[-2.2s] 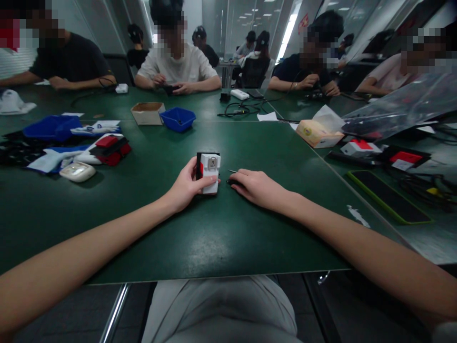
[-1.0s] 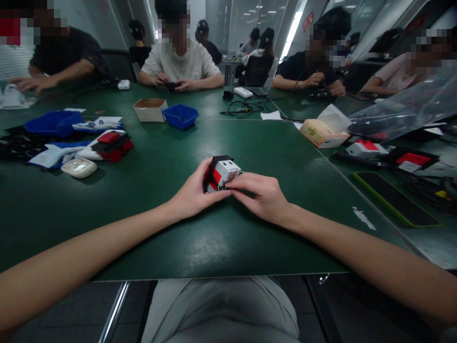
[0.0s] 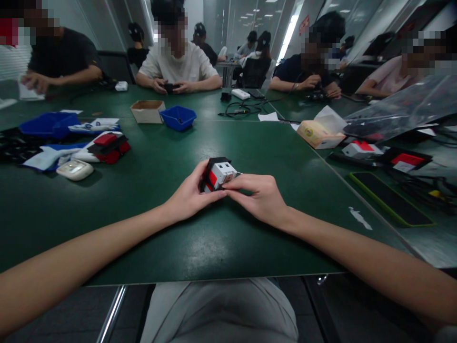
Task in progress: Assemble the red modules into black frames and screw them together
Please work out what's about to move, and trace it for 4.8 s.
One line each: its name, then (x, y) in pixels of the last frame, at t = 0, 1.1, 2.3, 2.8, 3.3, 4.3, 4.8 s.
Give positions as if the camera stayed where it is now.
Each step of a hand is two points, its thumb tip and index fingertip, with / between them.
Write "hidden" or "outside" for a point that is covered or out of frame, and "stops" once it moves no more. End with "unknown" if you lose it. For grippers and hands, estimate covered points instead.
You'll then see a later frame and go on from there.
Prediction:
white and red module in black frame: (218, 175) (215, 178) (213, 177) (212, 177) (209, 173) stops
small black clip: hidden (222, 181) (220, 179) (217, 176) (215, 173) stops
left hand: (228, 195)/(222, 162) (224, 181)/(219, 167) (224, 179)/(217, 168) (223, 175)/(216, 166) (221, 173)/(213, 165) (217, 170)/(209, 163) (218, 171)/(209, 163)
right hand: (226, 192)/(221, 192) (227, 188)/(223, 186) (226, 188)/(224, 183) unknown

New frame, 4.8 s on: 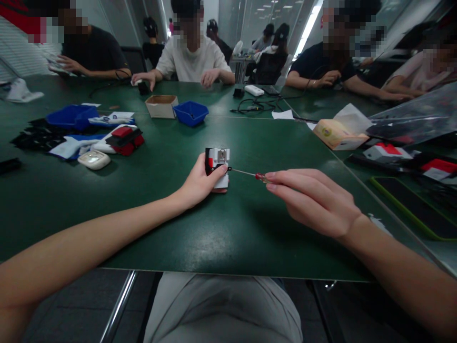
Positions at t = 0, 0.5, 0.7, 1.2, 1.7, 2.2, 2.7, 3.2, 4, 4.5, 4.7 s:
right hand: (279, 198)/(260, 194) (264, 192)/(255, 182) (263, 194)/(256, 191) (262, 194)/(260, 191) (266, 190)/(257, 184) (267, 189)/(262, 183) (265, 187)/(269, 172) (267, 186)/(267, 177) (266, 188)/(268, 181) (265, 187)/(265, 178) (267, 187)/(260, 177)

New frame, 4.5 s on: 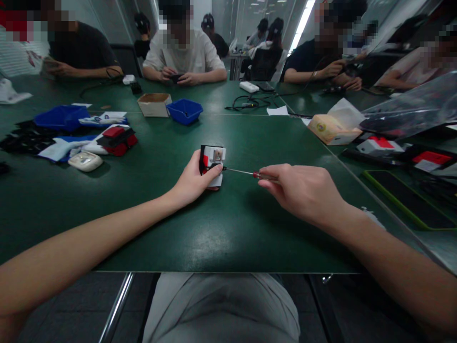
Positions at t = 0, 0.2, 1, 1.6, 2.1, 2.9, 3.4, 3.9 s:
small screwdriver: (255, 174) (255, 175) (256, 176) (256, 178) (243, 188) (246, 183) (247, 181) (246, 186)
right hand: (260, 184)/(260, 176) (262, 184)/(255, 175) (259, 184)/(262, 180) (263, 188)/(257, 186) (249, 199)/(244, 195) (248, 196)/(253, 189) (250, 192)/(255, 185) (250, 199)/(246, 191)

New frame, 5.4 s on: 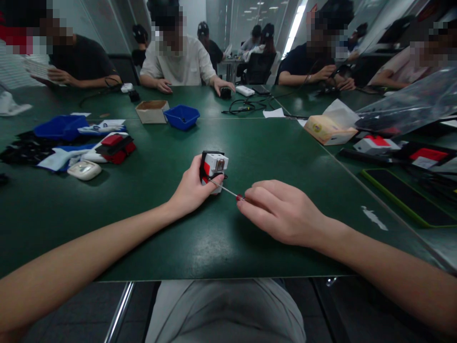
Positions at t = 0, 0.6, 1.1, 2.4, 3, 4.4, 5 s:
white and red module in black frame: (214, 171) (214, 170) (215, 171) (215, 170) (216, 171) (152, 123) (155, 127)
left hand: (224, 177)/(215, 161) (224, 177)/(215, 161) (225, 178)/(215, 161) (226, 177)/(215, 161) (226, 178)/(215, 162) (160, 134)/(147, 115) (171, 136)/(146, 117)
right hand: (245, 207)/(241, 208) (244, 209)/(238, 197) (243, 211)/(237, 205) (243, 212)/(241, 201) (245, 210)/(239, 208) (238, 199)/(235, 197) (239, 199)/(236, 197)

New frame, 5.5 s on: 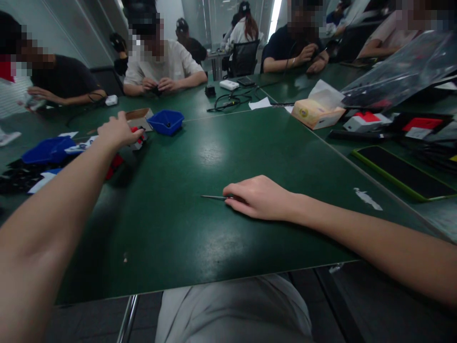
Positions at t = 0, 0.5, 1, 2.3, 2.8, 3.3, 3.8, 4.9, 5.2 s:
small screwdriver: (224, 197) (220, 192) (222, 180) (230, 183) (233, 182) stops
black rectangular frame: hidden (110, 157) (116, 161) (229, 199) stops
red module: (114, 167) (114, 167) (114, 167) (114, 167) (117, 168) (120, 160) (201, 186) (217, 197) (218, 198)
right hand: (228, 202)/(226, 199) (223, 195)/(221, 193) (224, 183)/(223, 182) (227, 188)/(235, 192) (229, 185)/(250, 190) (228, 186)/(248, 191) (227, 185)/(246, 191) (228, 184)/(251, 190) (228, 185)/(251, 190)

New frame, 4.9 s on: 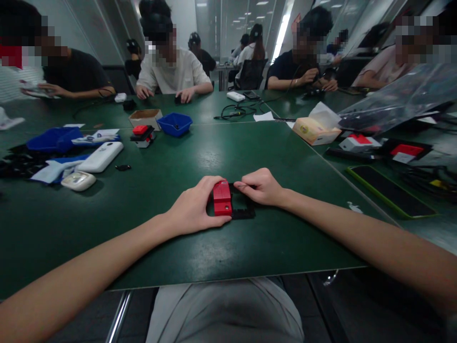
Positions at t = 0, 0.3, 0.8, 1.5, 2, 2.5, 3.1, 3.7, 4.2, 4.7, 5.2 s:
small screwdriver: (240, 185) (240, 184) (240, 182) (240, 184) (242, 186) (247, 166) (246, 166) (245, 166) (245, 166) (246, 174) (258, 195)
small black clip: (124, 168) (124, 168) (124, 168) (124, 168) (124, 168) hidden hidden hidden (183, 186) (205, 195) (205, 196)
left hand: (229, 219)/(226, 182) (231, 221)/(229, 184) (233, 220)/(229, 185) (232, 221)/(229, 182) (232, 221)/(229, 179) (169, 152)/(163, 145) (145, 163)/(127, 165) (179, 175)/(173, 175) (193, 195)/(192, 185) (210, 210)/(210, 186) (207, 206)/(206, 190)
right hand: (234, 187)/(254, 194) (234, 187)/(254, 194) (238, 188)/(243, 193) (239, 196)/(239, 195) (237, 191)/(239, 194) (240, 169)/(246, 179) (239, 168)/(244, 178) (238, 169)/(244, 179) (238, 170)/(244, 179) (241, 175)/(239, 173) (244, 182)/(241, 184)

